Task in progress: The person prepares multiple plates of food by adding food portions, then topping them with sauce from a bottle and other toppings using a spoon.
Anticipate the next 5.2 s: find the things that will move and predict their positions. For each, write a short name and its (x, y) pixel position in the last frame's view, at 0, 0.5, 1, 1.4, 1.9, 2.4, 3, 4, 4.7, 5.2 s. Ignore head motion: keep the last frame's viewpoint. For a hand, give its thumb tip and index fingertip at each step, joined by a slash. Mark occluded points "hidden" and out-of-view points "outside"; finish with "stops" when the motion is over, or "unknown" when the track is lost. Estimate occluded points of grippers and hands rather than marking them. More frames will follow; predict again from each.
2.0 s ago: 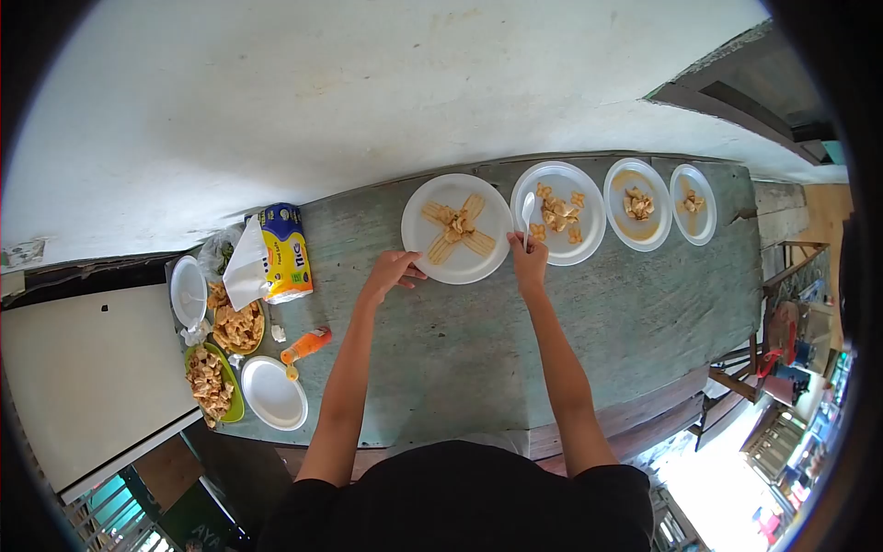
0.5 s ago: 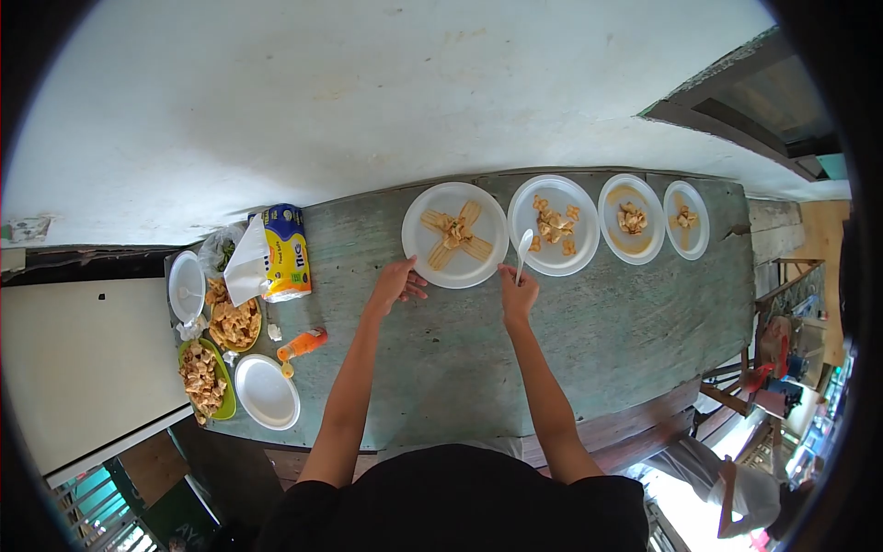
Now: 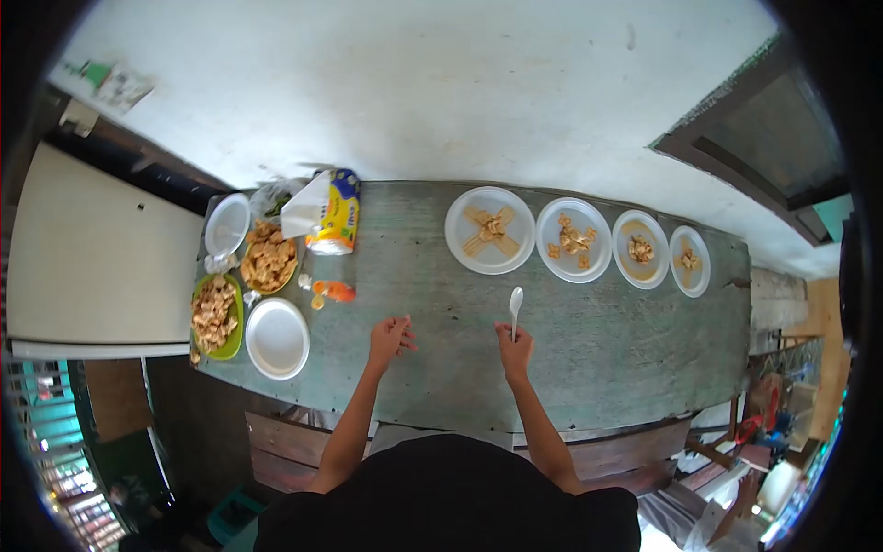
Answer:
white plastic spoon: (515, 309) (469, 334) (342, 366) (327, 350) (250, 292) (248, 294) (291, 287) (331, 372) (377, 391) (380, 352)
white disposable plate: (277, 338) (277, 338) (277, 338) (277, 338) (277, 338) (277, 338) (277, 338) (269, 338) (290, 347) (358, 356)
crumpled white tissue: (251, 297) (251, 297) (251, 297) (251, 297) (251, 297) (250, 290) (300, 284) (332, 364) (368, 379) (383, 357)
crumpled white tissue: (305, 282) (305, 282) (305, 282) (305, 282) (305, 282) (305, 282) (304, 282) (336, 364) (373, 378) hidden
left hand: (405, 316)/(408, 326) (321, 382)/(334, 394) (253, 353)/(250, 350) (249, 350)/(246, 348) (246, 344)/(241, 339) (249, 342)/(244, 337) (247, 340)/(242, 336) (241, 340)/(236, 340) (255, 353)/(259, 354) (323, 371)/(322, 377)
right hand: (497, 324)/(500, 328) (451, 355)/(459, 357) (335, 381)/(338, 382) (325, 363)/(331, 364) (246, 307)/(249, 301) (246, 298)/(252, 297) (295, 295)/(297, 284) (322, 370)/(333, 371) (354, 379)/(370, 383) (375, 359)/(384, 358)

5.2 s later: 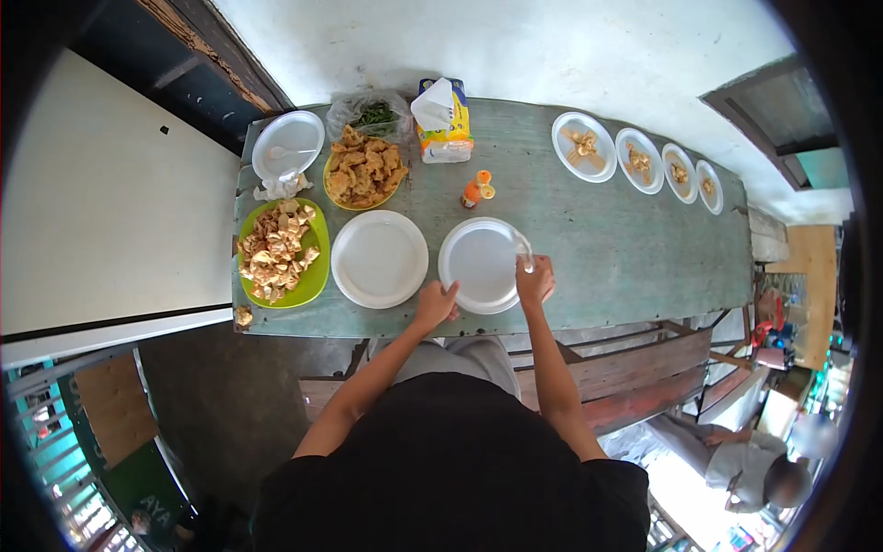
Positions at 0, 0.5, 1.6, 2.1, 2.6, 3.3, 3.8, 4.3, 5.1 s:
white plastic spoon: (524, 251) (506, 246) (464, 258) (508, 239) (471, 294) (501, 270) (456, 281) (476, 301) (462, 287)
crumpled white tissue: (523, 258) (515, 252) (467, 262) (502, 240) (473, 294) (514, 271) (462, 274) (486, 300) (467, 267)
left hand: (458, 284)/(450, 295) (449, 251)/(448, 232) (446, 248)/(450, 227) (455, 251)/(448, 234) stops
right hand: (520, 258)/(528, 257) (515, 260)/(517, 247) (474, 265)/(465, 255) (504, 246)/(508, 238) (480, 296)/(474, 286) (513, 279)/(515, 272) (469, 285)/(461, 274) (496, 298)/(482, 297) (480, 274)/(469, 266)

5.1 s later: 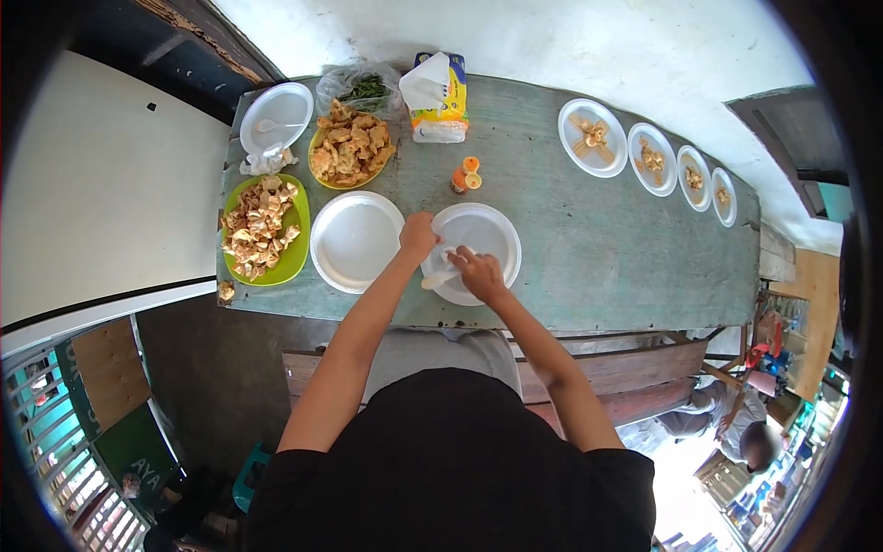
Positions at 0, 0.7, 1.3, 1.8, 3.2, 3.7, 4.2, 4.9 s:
white plastic spoon: (443, 277) (490, 264) (489, 266) (592, 262) (488, 224) (437, 303) (427, 313) (418, 345)
white disposable plate: (470, 253) (469, 253) (469, 253) (487, 251) (477, 261) (459, 237) (448, 227) (441, 229)
crumpled white tissue: (450, 257) (468, 267) (483, 276) (563, 266) (509, 220) (448, 272) (431, 279) (425, 300)
left hand: (442, 241)/(433, 224) (443, 240)/(432, 226) (440, 242)/(429, 227) (457, 269)/(455, 263) (441, 307)/(468, 267) (385, 269)/(426, 230) (377, 261)/(418, 219) (366, 258)/(408, 217)
right hand: (463, 266)/(451, 257) (511, 269)/(509, 266) (478, 273)/(483, 268) (568, 264)/(571, 260) (503, 248)/(505, 215) (473, 294)/(453, 266) (461, 304)/(438, 278) (453, 318)/(439, 300)

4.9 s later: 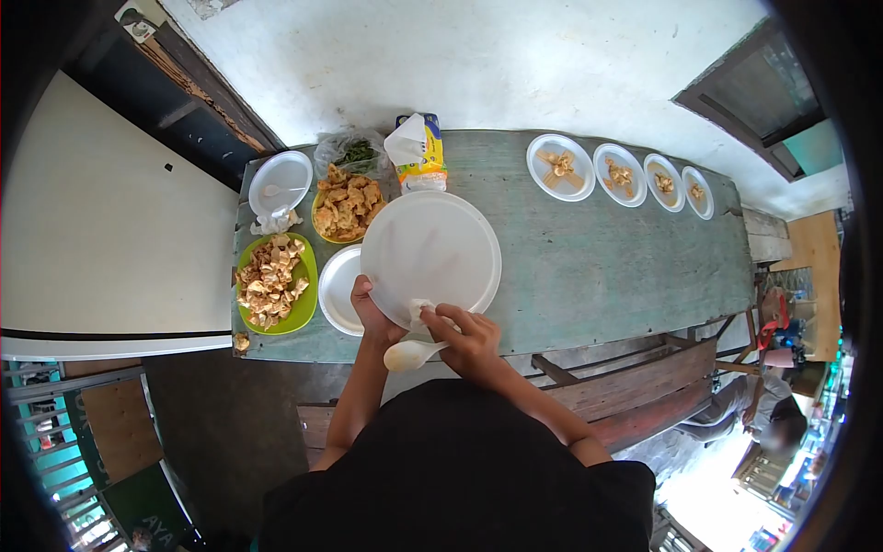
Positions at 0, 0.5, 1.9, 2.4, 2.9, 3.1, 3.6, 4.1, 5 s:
white plastic spoon: (418, 353) (436, 376) (494, 275) (590, 275) (516, 281) (459, 301) (343, 299) (317, 309) (231, 267)
white disposable plate: (430, 261) (426, 265) (433, 295) (468, 287) stops
crumpled white tissue: (419, 313) (432, 316) (485, 287) (563, 291) (499, 296) (455, 314) (403, 298) (368, 294) (317, 248)
left hand: (368, 285)/(400, 249) (359, 295)/(392, 255) (386, 303)/(413, 280) (491, 336)/(497, 303) (473, 338)/(467, 314) (420, 329)/(421, 323) (309, 353)/(315, 350) (271, 332)/(278, 329) (265, 338)/(272, 334)
right hand: (446, 328)/(431, 310) (461, 337)/(437, 316) (486, 292)/(480, 284) (566, 290)/(565, 287) (503, 296)/(501, 292) (456, 315)/(456, 311) (397, 297)/(405, 291) (397, 305)/(404, 299) (312, 258)/(315, 245)

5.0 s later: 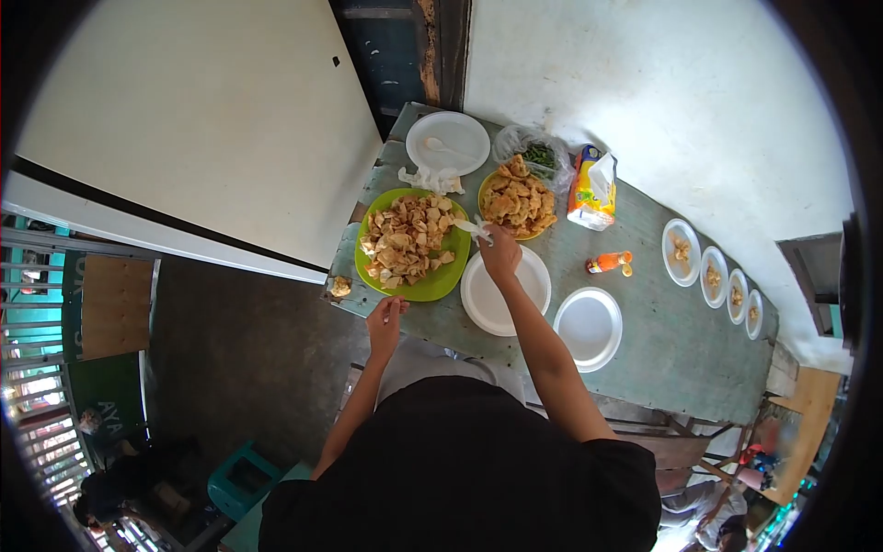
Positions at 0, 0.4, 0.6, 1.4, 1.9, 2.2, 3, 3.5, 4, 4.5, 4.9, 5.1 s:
white plastic spoon: (472, 229) (501, 272) (514, 308) (602, 357) (651, 347) (677, 353) (725, 364) stops
white disposable plate: (588, 328) (588, 328) (588, 328) (588, 328) (588, 328) (588, 328) (588, 328) (587, 329) (597, 302) (653, 311) (684, 312) (692, 313)
orange sauce bottle: (607, 262) (607, 262) (607, 262) (607, 262) (607, 262) (607, 262) (650, 328) (725, 349) (779, 393) (784, 380) (778, 356) (760, 334)
left hand: (395, 300)/(401, 298) (384, 295)/(388, 293) (377, 285)/(378, 285) (411, 293)/(418, 300) (499, 287)/(503, 291) (596, 281)/(593, 256) (646, 329)/(662, 319) (571, 311)/(571, 290) (591, 298)/(583, 291) (636, 342)/(634, 307) (671, 349)/(671, 316) (684, 352)/(680, 315)
right hand: (480, 239)/(486, 228) (497, 283)/(504, 275) (510, 325)/(514, 320) (589, 361)/(594, 377) (616, 353)/(618, 354) (632, 356)/(633, 352) (665, 331)/(637, 326) (749, 344)/(742, 340) (803, 421)/(801, 403) (795, 383)/(794, 375) (798, 351)/(792, 343) (783, 317)/(772, 316)

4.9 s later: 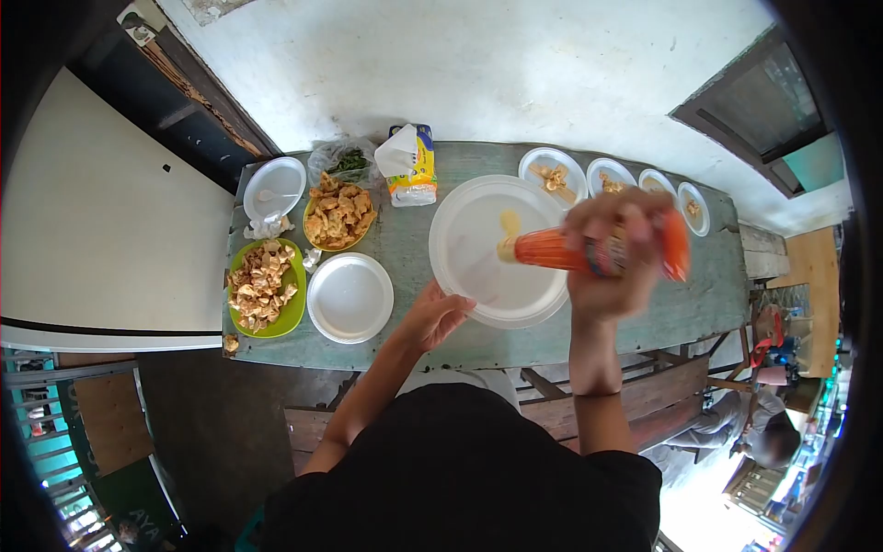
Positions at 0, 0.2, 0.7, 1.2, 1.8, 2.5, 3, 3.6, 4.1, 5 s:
white disposable plate: (502, 248) (510, 245) (513, 240) (514, 244) (511, 249) (511, 253) (471, 249) (465, 260) stops
orange sauce bottle: (596, 250) (559, 229) (556, 230) (575, 225) (572, 226) (570, 224) (621, 220) (601, 216) stops
left hand: (472, 303)/(475, 262) (487, 301)/(483, 256) (501, 302)/(496, 258) (500, 299)/(495, 255) (494, 301)/(492, 258) (493, 304)/(493, 264) (432, 300)/(434, 257) (418, 309)/(429, 263) stops
right hand: (645, 216)/(625, 211) (592, 178)/(570, 191) (589, 177)/(566, 199) (623, 171)/(592, 191) (610, 171)/(583, 192) (612, 175)/(581, 194) (684, 177)/(649, 192) (628, 172)/(614, 192) (624, 173)/(611, 192) (640, 178)/(617, 190)

